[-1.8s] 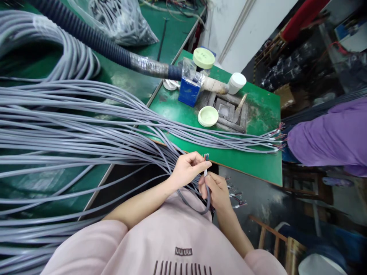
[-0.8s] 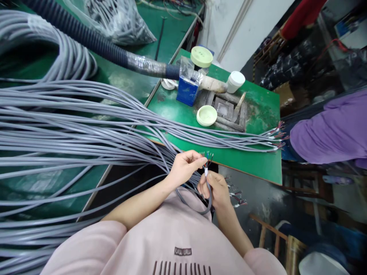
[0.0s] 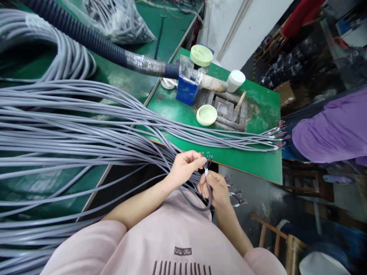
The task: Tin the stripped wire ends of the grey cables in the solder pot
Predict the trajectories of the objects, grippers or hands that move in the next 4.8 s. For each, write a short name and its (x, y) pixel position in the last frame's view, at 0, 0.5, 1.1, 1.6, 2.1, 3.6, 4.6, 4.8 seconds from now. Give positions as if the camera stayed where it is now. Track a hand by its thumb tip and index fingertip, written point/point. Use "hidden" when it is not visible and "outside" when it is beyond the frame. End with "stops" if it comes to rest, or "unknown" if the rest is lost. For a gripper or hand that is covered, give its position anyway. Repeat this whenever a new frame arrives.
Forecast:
grey cable with stripped wire ends: (208, 206) (208, 204) (209, 202) (209, 202) (210, 198) (207, 192) (224, 174) (235, 164)
left hand: (209, 158)/(202, 164) (209, 158)/(202, 163) (209, 158)/(203, 162) (208, 157)/(203, 161) (205, 156)/(204, 161) (205, 160)/(205, 164) (211, 153)/(212, 152) (200, 145)/(201, 144)
right hand: (209, 174)/(202, 184) (208, 174)/(202, 184) (208, 173)/(201, 182) (208, 173)/(202, 182) (206, 175)/(203, 182) (204, 169)/(208, 171) (215, 144)/(215, 148) (220, 126)/(222, 132)

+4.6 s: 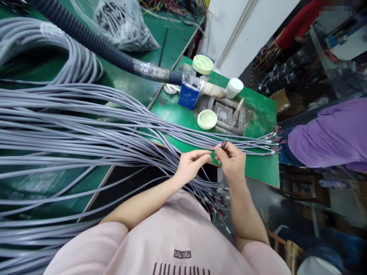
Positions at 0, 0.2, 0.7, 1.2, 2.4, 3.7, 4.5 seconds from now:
grey cable with stripped wire ends: (224, 176) (234, 166) (232, 161) (234, 159) (233, 156) (212, 195) (210, 199)
left hand: (212, 155)/(213, 154) (201, 148)/(202, 146) (192, 146)/(193, 144) (191, 146)/(193, 144) (191, 145)/(192, 142) (217, 162)/(209, 167) (216, 164)/(207, 171)
right hand: (216, 147)/(215, 151) (220, 130)/(222, 136) (210, 119)/(215, 121) (216, 115)/(223, 117) (229, 113)/(232, 116) (207, 170)/(208, 154) (207, 172)/(207, 154)

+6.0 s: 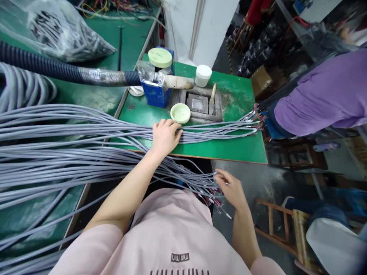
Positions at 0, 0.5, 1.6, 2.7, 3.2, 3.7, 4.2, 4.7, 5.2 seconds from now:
grey cable with stripped wire ends: hidden hidden (203, 157) (184, 198) (188, 192) (188, 174) (184, 194) stops
left hand: (182, 130)/(181, 128) (170, 133)/(167, 131) (184, 160)/(179, 160) (189, 154)/(184, 153) (182, 151)/(179, 154) (177, 158)/(179, 160) (197, 156)/(194, 158) (201, 155)/(196, 153) (197, 153)/(195, 157)
right hand: (217, 178)/(215, 171) (190, 180)/(186, 174) (264, 135)/(245, 125) (194, 168)/(191, 174) (192, 170)/(188, 175) (189, 174)/(186, 178) (200, 164)/(195, 169) (202, 163)/(199, 171) (200, 160)/(198, 168)

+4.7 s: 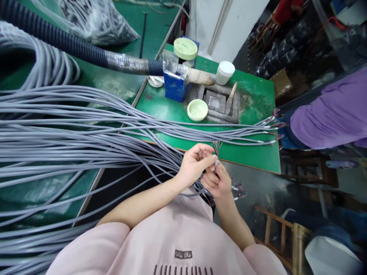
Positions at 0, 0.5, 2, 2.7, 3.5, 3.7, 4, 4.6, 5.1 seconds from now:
grey cable with stripped wire ends: (196, 194) (196, 194) (217, 165) (208, 166) (220, 155) (218, 155) (216, 155) (224, 151) (226, 152)
left hand: (220, 156)/(213, 153) (215, 153)/(211, 157) (214, 157)/(208, 161) (209, 154)/(204, 156) (182, 133)/(181, 134) stops
right hand: (218, 165)/(212, 172) (216, 161)/(211, 169) (213, 163)/(209, 157) (213, 154)/(207, 152) (214, 103)/(220, 112) (205, 104)/(208, 111) (198, 106)/(199, 110) (219, 98)/(221, 105) (222, 101)/(222, 105)

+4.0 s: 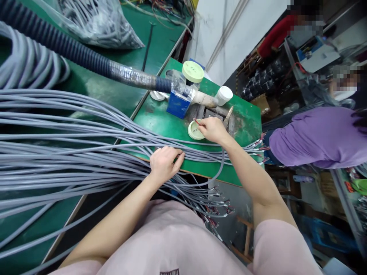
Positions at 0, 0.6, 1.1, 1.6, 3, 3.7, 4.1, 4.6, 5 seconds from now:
grey cable with stripped wire ends: (214, 177) (222, 172) (220, 171) (221, 170) (222, 170) (221, 169) (222, 184) (205, 205) (202, 197)
left hand: (183, 154)/(182, 154) (182, 154)/(181, 155) (183, 153)/(181, 154) (182, 154)/(181, 154) (183, 154)/(181, 155) (182, 154)/(182, 155) (184, 155)/(182, 156) (202, 177)/(199, 172) (201, 176)/(199, 180)
right hand: (200, 127)/(199, 130) (220, 121)/(221, 127) (220, 122)/(220, 125) (221, 121)/(221, 125) (220, 122)/(221, 127) (218, 121)/(219, 125) (221, 146)/(222, 154) (204, 175)/(200, 177) (200, 195)/(195, 200)

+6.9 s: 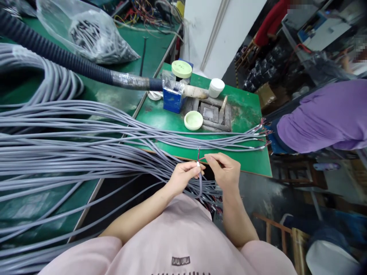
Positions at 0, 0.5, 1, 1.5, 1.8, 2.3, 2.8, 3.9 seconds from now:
grey cable with stripped wire ends: (201, 188) (193, 193) (230, 207) (211, 164) (208, 160) (207, 160) (209, 152) (208, 146)
left hand: (202, 168)/(204, 168) (192, 161)/(196, 165) (178, 146)/(181, 146) (172, 141)/(173, 141) stops
right hand: (207, 157)/(204, 159) (202, 176)/(191, 171) (238, 135)/(233, 128) (203, 105)/(200, 105) (196, 106)/(194, 108) (192, 109)/(190, 111) (220, 93)/(217, 96) (220, 94)/(217, 98)

